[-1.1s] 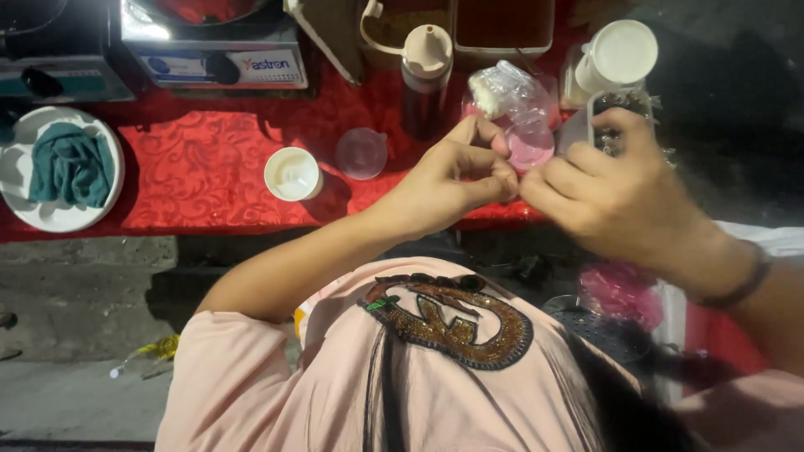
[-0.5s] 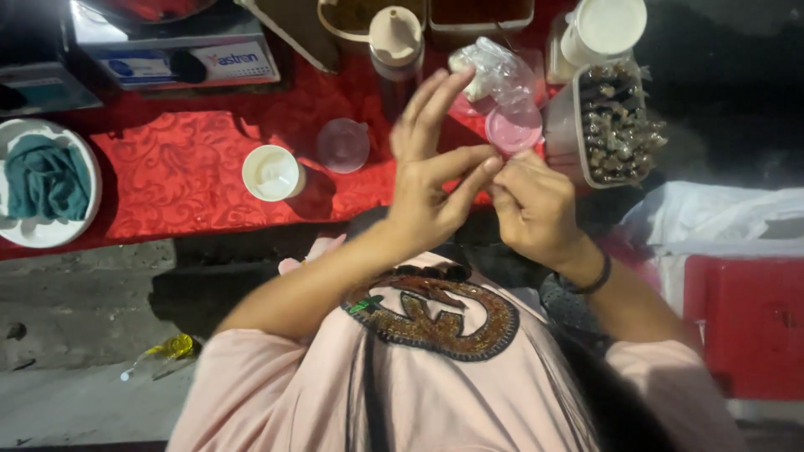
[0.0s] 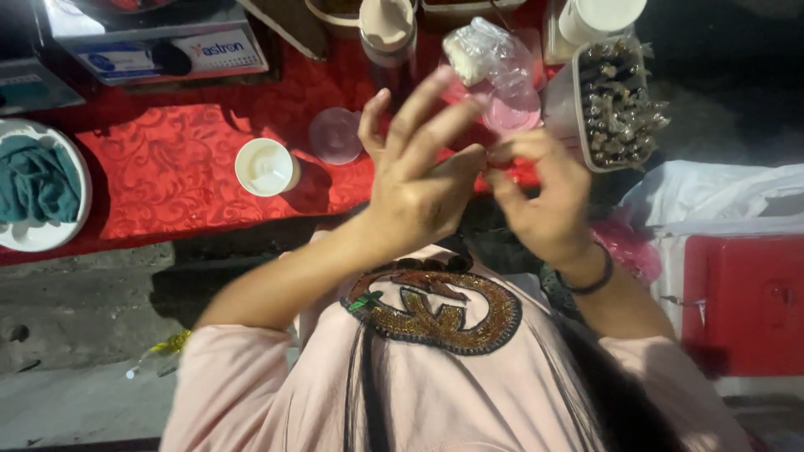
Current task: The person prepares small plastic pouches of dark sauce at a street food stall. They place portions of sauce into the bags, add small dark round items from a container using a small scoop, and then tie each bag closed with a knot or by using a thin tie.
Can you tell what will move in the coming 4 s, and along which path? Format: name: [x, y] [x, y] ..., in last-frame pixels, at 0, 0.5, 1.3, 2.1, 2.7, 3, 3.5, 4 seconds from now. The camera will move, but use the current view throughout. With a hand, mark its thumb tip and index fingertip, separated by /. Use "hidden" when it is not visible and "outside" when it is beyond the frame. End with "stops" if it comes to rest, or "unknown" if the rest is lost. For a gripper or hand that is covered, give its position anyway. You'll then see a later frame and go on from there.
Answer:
small thin plastic pouch of dark sauce: [484, 163] [472, 177] [455, 180] [441, 186] hidden hidden hidden [445, 161]
left hand: [481, 152]/[485, 164] [475, 182]/[471, 180] [455, 166]/[451, 170] [461, 170]/[451, 164] [452, 152]/[460, 157] [449, 156]/[456, 158] [463, 153]/[459, 146] [471, 158]/[474, 152]
right hand: [488, 168]/[497, 156] [483, 170]/[485, 174] [473, 170]/[479, 172] [475, 165]/[475, 170] [477, 130]/[475, 132] [460, 150]/[458, 140] [470, 138]/[469, 140] [488, 146]/[490, 150]

